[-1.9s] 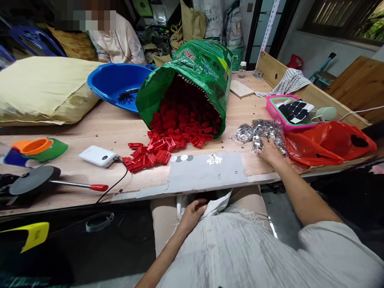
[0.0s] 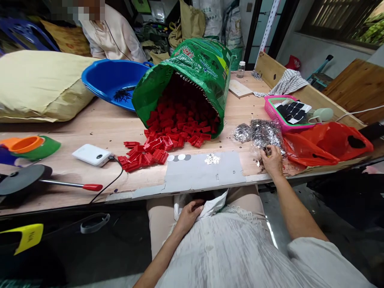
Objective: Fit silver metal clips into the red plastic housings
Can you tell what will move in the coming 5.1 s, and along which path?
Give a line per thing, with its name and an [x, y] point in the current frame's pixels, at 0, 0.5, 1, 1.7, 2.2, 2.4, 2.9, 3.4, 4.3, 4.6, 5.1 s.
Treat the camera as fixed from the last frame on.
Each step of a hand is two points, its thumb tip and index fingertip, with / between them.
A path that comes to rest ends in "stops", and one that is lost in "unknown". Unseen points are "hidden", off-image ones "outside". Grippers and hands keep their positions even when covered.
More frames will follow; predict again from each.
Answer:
handful of silver metal clips: [267, 151] [260, 156] [241, 158] [233, 156] stops
right hand: [263, 150]/[264, 147] [257, 155]/[258, 150] [239, 160]/[236, 154] [240, 161]/[236, 157] [237, 157]/[231, 154] [235, 162]/[229, 157] [237, 158]/[235, 159] [239, 162]/[232, 159] [239, 165]/[237, 165] [241, 165]/[238, 163] [245, 160]/[241, 160]

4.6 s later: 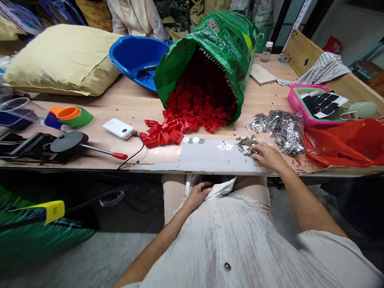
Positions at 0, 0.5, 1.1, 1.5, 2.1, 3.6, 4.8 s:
left hand: [212, 188]/[213, 185] [212, 188]/[212, 185] [236, 170]/[238, 165] [246, 155]/[248, 153] [241, 155]/[242, 156] [236, 157]/[237, 157] [239, 151]/[241, 151]
right hand: [253, 154]/[251, 152] [258, 150]/[254, 150] [256, 153]/[252, 153] [253, 154]/[251, 154] [255, 153]/[252, 152] [250, 154]/[249, 154] [296, 153]/[293, 152]

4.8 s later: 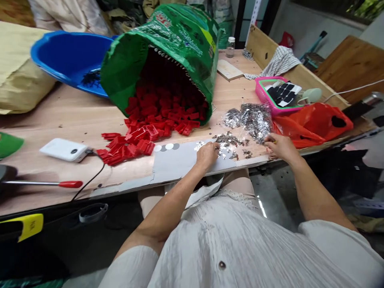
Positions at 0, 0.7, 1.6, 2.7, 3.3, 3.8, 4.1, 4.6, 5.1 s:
left hand: [217, 150]/[219, 149] [216, 149]/[218, 150] [217, 152]/[219, 152] [227, 160]/[227, 162] [217, 160]/[218, 159] [212, 159]/[213, 156] [213, 156]/[215, 152] [217, 154]/[217, 154] [220, 150]/[222, 149]
right hand: [268, 142]/[266, 142] [274, 135]/[272, 135] [244, 156]/[243, 156] [236, 160]/[236, 159] [239, 157]/[232, 155] [236, 156]/[233, 154] [236, 155]/[233, 154] [232, 153]/[232, 155] [231, 145]/[228, 143]

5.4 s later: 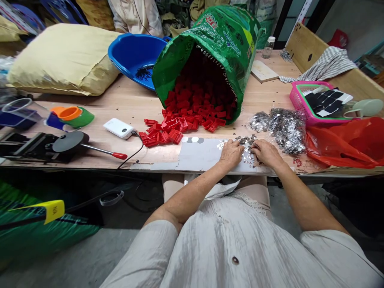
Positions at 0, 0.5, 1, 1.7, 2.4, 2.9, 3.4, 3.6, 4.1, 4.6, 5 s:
left hand: [243, 151]/[243, 151] [247, 148]/[246, 150] [244, 147]/[245, 149] [242, 146]/[241, 148] [245, 146]/[241, 149] [245, 146]/[242, 150] [233, 150]/[235, 153] [233, 149]/[235, 151] [232, 151]/[231, 151] [234, 147]/[236, 144] [236, 143]/[237, 143]
right hand: [253, 149]/[252, 149] [252, 150]/[250, 149] [254, 147]/[250, 144] [252, 148]/[250, 149] [248, 146]/[248, 149] [249, 146]/[250, 150] [250, 153]/[252, 158] [252, 152]/[253, 156] [247, 149]/[246, 149] [245, 152]/[244, 153] [244, 143]/[241, 140]

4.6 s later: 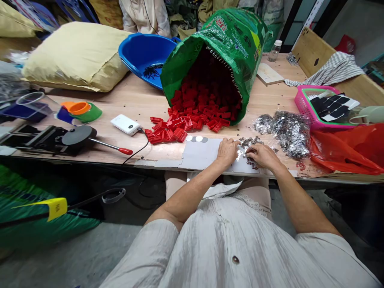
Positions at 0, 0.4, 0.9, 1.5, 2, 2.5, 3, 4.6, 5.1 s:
right hand: [249, 154]/[247, 154] [248, 145]/[244, 141] [249, 143]/[248, 145] [252, 146]/[250, 146] [249, 147]/[245, 146] [246, 145]/[245, 146] [248, 144]/[246, 145] [271, 162]/[270, 159] [268, 163]/[268, 160]

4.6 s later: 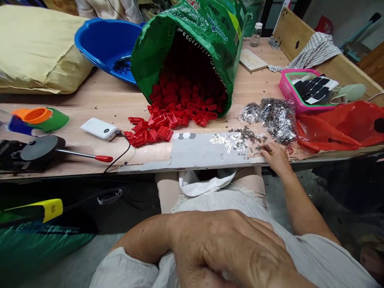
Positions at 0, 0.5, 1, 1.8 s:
right hand: [262, 151]/[260, 147] [259, 151]/[258, 149] [260, 151]/[258, 149] [270, 152]/[269, 152]

